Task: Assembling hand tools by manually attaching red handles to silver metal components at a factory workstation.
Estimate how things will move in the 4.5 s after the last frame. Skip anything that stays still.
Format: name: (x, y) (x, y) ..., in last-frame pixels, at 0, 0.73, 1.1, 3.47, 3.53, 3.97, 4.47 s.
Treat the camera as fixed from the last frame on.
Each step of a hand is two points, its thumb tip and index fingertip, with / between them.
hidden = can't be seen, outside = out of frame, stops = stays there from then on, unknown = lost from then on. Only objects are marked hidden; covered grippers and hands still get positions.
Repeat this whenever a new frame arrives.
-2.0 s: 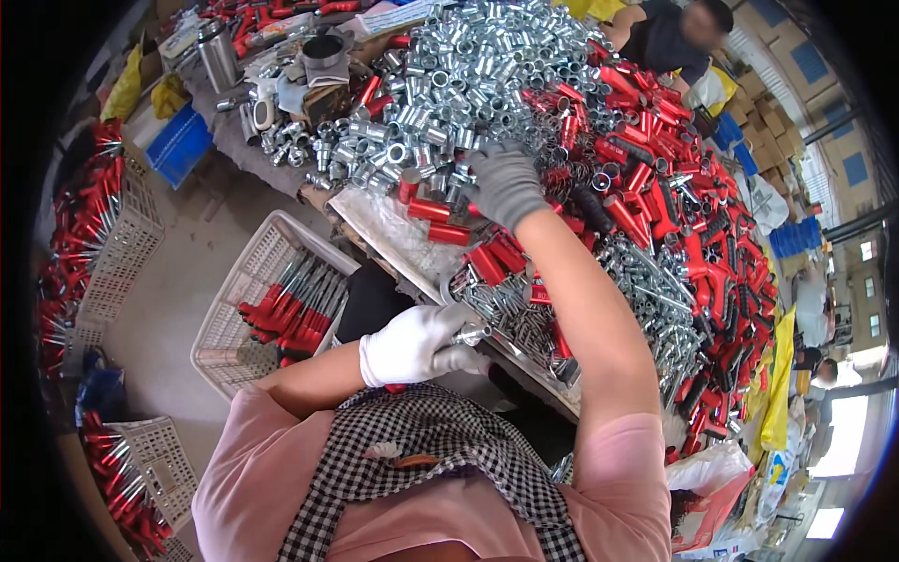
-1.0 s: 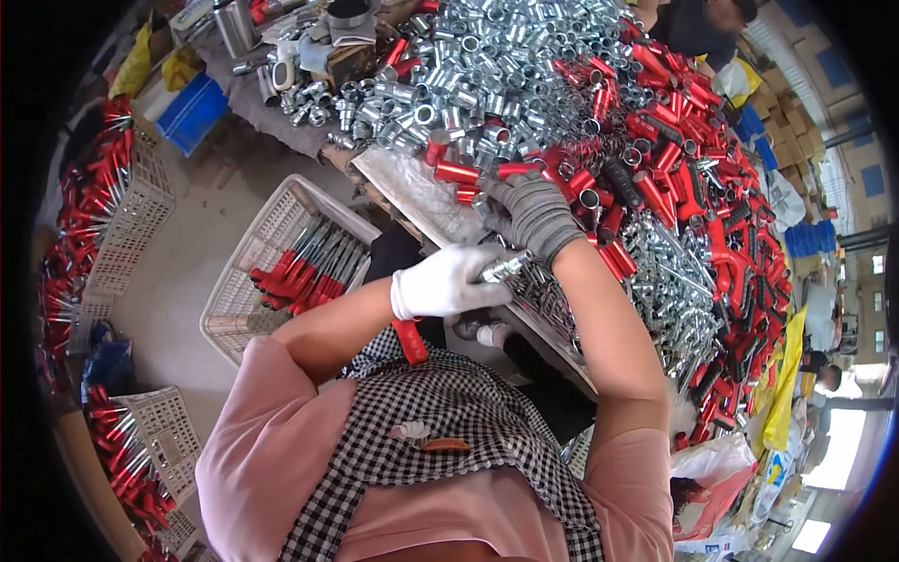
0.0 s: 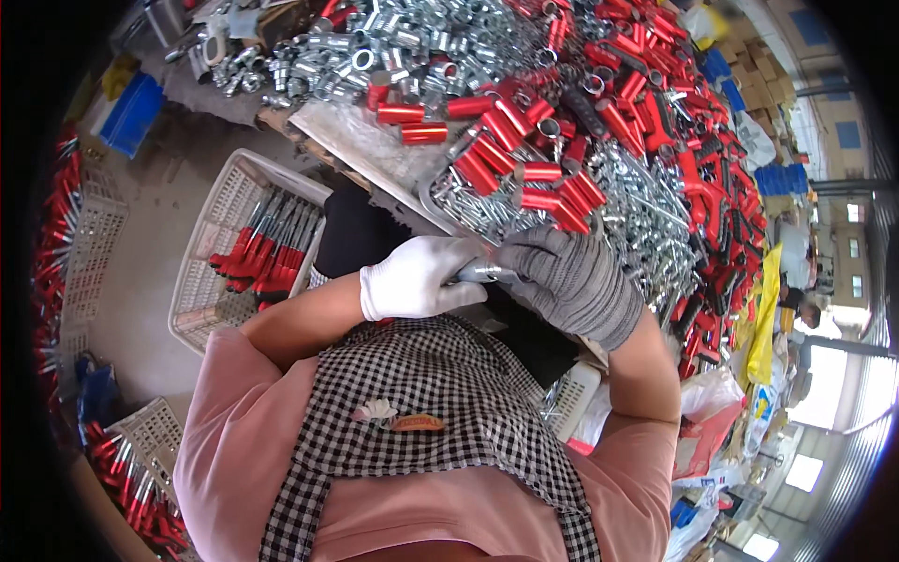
silver tool barrel with red sleeve: (447, 274) (457, 285) (462, 290) hidden hidden hidden hidden
silver end cap: (494, 271) (498, 286) (502, 292) hidden hidden hidden hidden
red and black pistol handle: (372, 295) (372, 276) (377, 276) (476, 344) (477, 341) hidden hidden
left hand: (476, 298)/(479, 260) (481, 313)/(486, 276) (484, 317)/(490, 282) unknown
right hand: (514, 287)/(497, 253) (524, 292)/(544, 231) (524, 318)/(538, 255) (470, 304)/(481, 286) (471, 298)/(483, 280) (519, 235)/(505, 225) (514, 250)/(500, 246)

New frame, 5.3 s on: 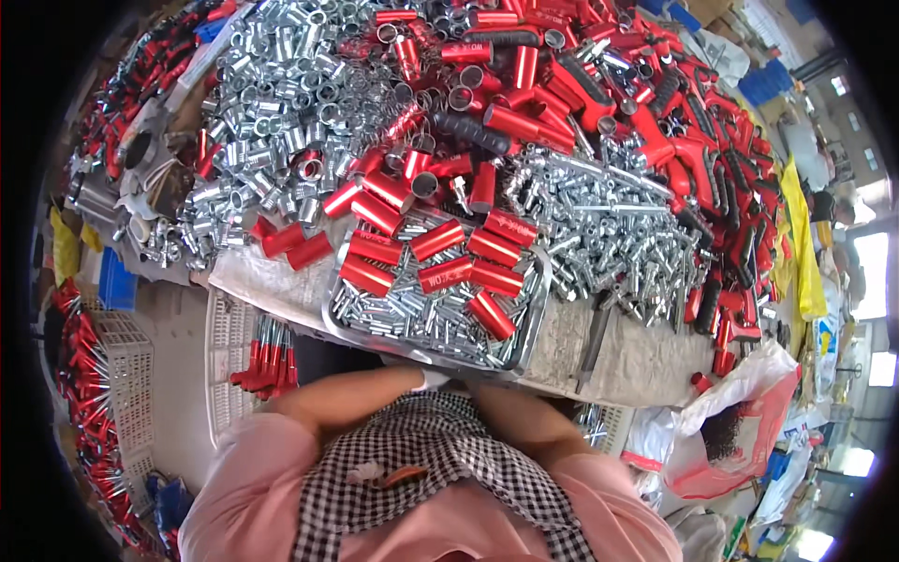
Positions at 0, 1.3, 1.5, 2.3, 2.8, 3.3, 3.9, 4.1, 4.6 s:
silver tool barrel with red sleeve: hidden (421, 398) (432, 409) (427, 421) (419, 424) (417, 425) (436, 381) (421, 382) (435, 395)
red and black pistol handle: hidden (518, 368) (553, 418) (511, 436) (505, 438) (511, 431) (601, 453) (669, 351) (657, 348)
right hand: (474, 320)/(467, 327) (518, 441)/(535, 394) (533, 446)/(536, 416) (503, 440)/(487, 420) (500, 438)/(486, 423) (511, 437)/(486, 428) (589, 492)/(581, 429) (636, 371)/(680, 336) (691, 301)/(722, 294)

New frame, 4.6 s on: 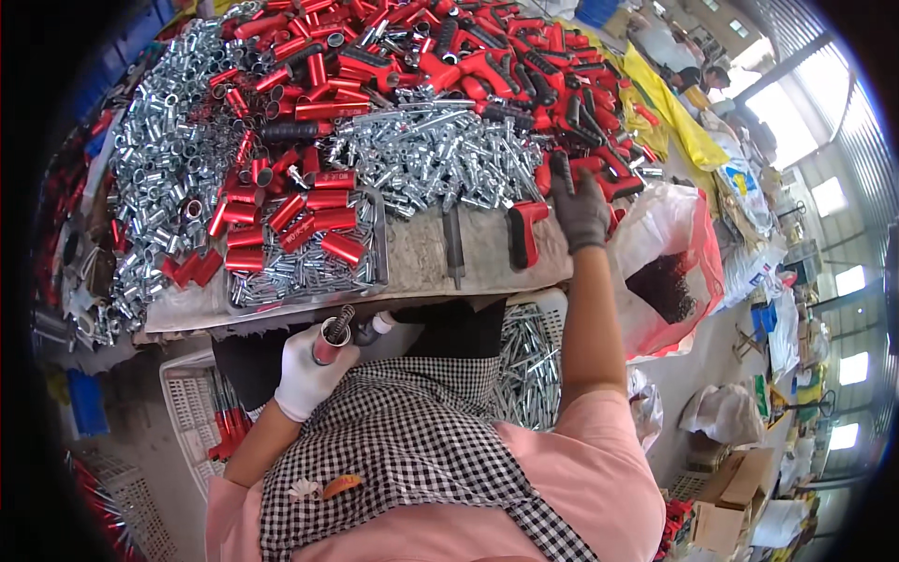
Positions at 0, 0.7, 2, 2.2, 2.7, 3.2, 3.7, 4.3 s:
silver tool barrel with red sleeve: (330, 341) (333, 343) (316, 396) (321, 361) (324, 349) (333, 356) (345, 342) hidden
silver end cap: hidden hidden (257, 421) (245, 367) (257, 351) (273, 359) (285, 337) hidden
red and black pistol handle: (579, 169) (567, 211) (396, 325) (419, 362) (421, 359) (424, 359) (425, 352) (429, 351)
left hand: (352, 352)/(344, 348) (340, 350)/(324, 346) (331, 425)/(317, 422) (322, 358)/(313, 353) (334, 343)/(321, 336) (347, 356)/(338, 349) (356, 340)/(349, 337) (409, 360)/(405, 341)
right hand: (544, 182)/(577, 166) (581, 190)/(553, 167) (397, 369)/(366, 368) (398, 372)/(383, 352) (403, 361)/(388, 340) (408, 371)/(393, 351) (403, 356)/(399, 332) (414, 340)/(414, 338)

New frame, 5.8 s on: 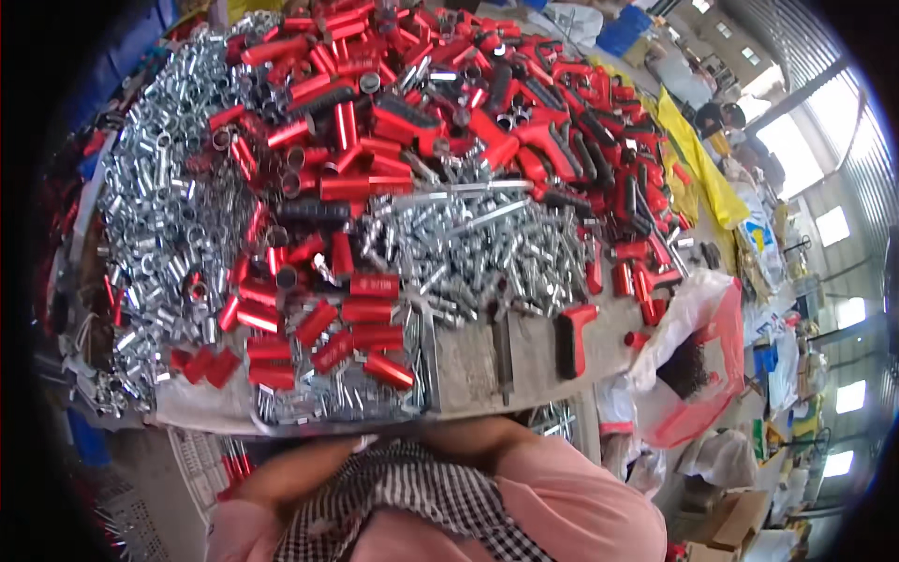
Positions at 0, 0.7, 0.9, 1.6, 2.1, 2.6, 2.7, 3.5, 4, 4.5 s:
silver tool barrel with red sleeve: hidden (380, 429) (394, 430) (254, 496) (238, 465) hidden hidden hidden hidden hidden
red and black pistol handle: hidden (457, 438) (475, 454) (297, 500) (249, 498) hidden hidden hidden hidden hidden
slim silver metal cylinder: hidden hidden hidden hidden hidden hidden hidden (458, 208) (462, 369) (513, 371)
left hand: (417, 370)/(420, 367) (340, 378)/(355, 371) (341, 395)/(357, 381) (245, 479)/(249, 481) (256, 479)/(255, 481) (234, 445)/(223, 440) (229, 437)/(224, 431) (367, 443)/(357, 428) (440, 408)/(442, 396) (455, 421)/(438, 396)
right hand: (321, 497)/(293, 504) (428, 466)/(421, 446) (466, 449)/(442, 441) (366, 488)/(344, 473) (444, 422)/(435, 419) (430, 453)/(423, 426) (429, 450)/(416, 421) (460, 231)/(467, 203) (500, 412)/(461, 358) (515, 389)/(480, 368)

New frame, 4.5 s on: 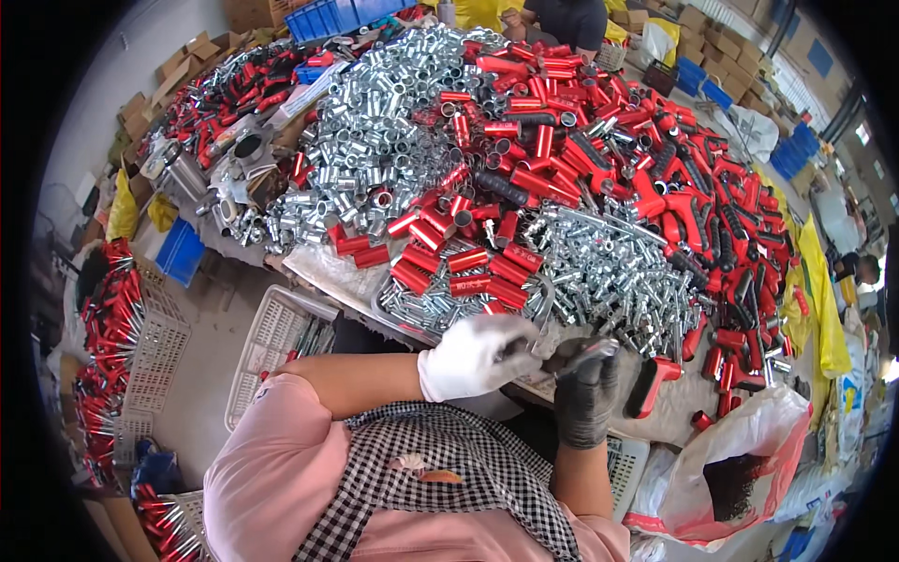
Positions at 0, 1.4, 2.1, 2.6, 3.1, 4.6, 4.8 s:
slim silver metal cylinder: (596, 353) (521, 327) (555, 307) (552, 305) (545, 317) (547, 362) (512, 382)
small silver metal pin: hidden hidden hidden hidden (445, 210) (506, 300) (473, 354)
left hand: (533, 369)/(532, 345) (510, 347)/(539, 294) (479, 109)/(479, 109) (494, 90)/(482, 93) (463, 237)/(465, 209) (510, 293)/(518, 284) (480, 390)/(497, 370)
right hand: (591, 362)/(573, 344) (520, 353)/(511, 334) (553, 331)/(547, 318) (547, 330)/(548, 315) (533, 345)/(539, 328) (554, 387)/(559, 368) (508, 403)/(534, 354)

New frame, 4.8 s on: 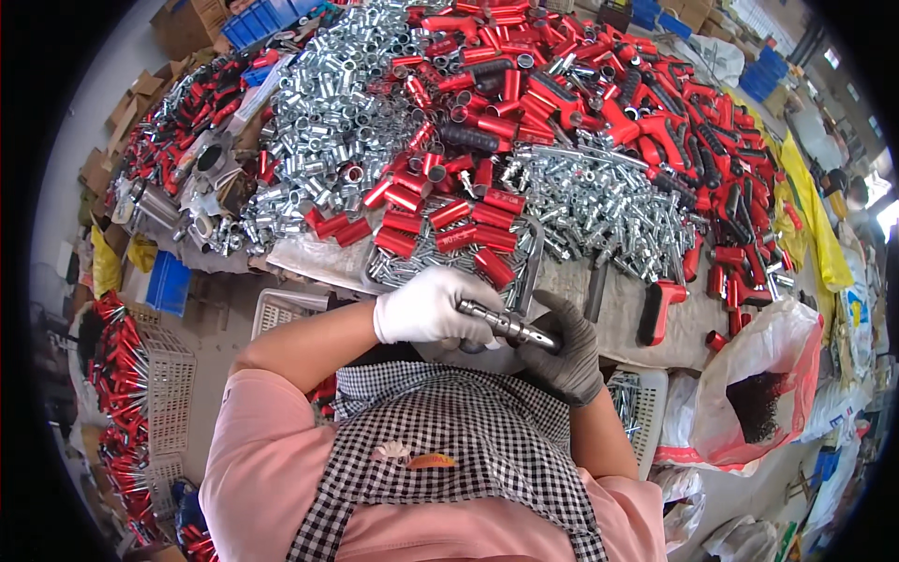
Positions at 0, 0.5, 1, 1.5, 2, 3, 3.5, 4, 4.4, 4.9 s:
slim silver metal cylinder: (517, 329) (503, 351) (532, 259) (518, 266) (532, 254) (539, 246) (536, 254) (513, 335) (487, 381) (492, 358)
wide silver metal tube: hidden hidden hidden hidden hidden (543, 114) (446, 210) (433, 298) (460, 371) (462, 341)
left hand: (485, 343)/(499, 320) (483, 366)/(483, 346) (556, 188)/(549, 175) (550, 70)/(540, 57) (531, 85)/(528, 73) (532, 119)/(529, 109) (415, 198)/(417, 191) (395, 258)/(400, 272) (429, 346)/(433, 351) (424, 277)/(425, 265)
right hand: (517, 352)/(534, 297) (486, 371)/(493, 321) (530, 285)/(537, 265) (519, 286)/(527, 272) (529, 278)/(538, 262) (531, 271)/(544, 255) (539, 280)/(546, 261) (507, 352)/(518, 325) (463, 399)/(485, 347) (476, 375)/(484, 344)

